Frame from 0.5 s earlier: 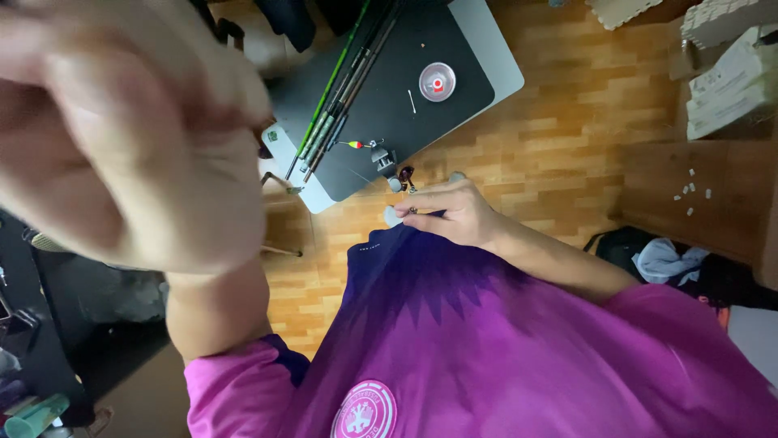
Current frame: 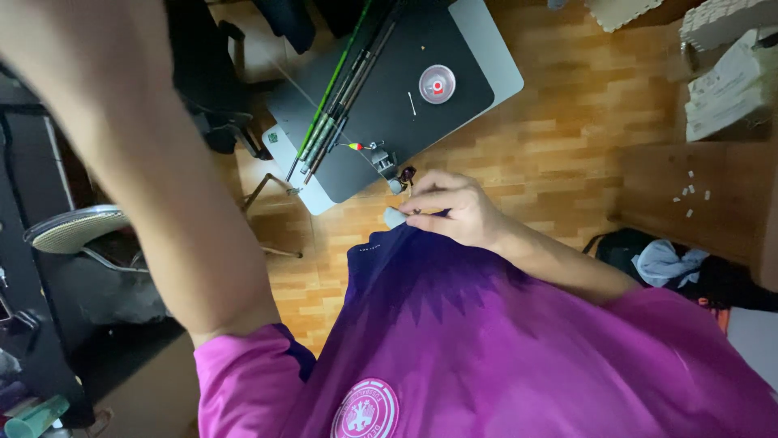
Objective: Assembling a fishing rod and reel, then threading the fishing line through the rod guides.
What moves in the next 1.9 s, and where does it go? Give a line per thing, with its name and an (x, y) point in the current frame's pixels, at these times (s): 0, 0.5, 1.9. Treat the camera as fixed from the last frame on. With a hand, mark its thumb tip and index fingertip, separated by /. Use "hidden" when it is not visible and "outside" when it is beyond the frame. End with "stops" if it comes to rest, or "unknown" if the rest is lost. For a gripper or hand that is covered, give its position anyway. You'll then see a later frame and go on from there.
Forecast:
fishing rod with spinning reel: (410, 190) (410, 191) (399, 204)
right hand: (411, 220)/(404, 205) (414, 232)/(414, 221) (400, 229)/(404, 220)

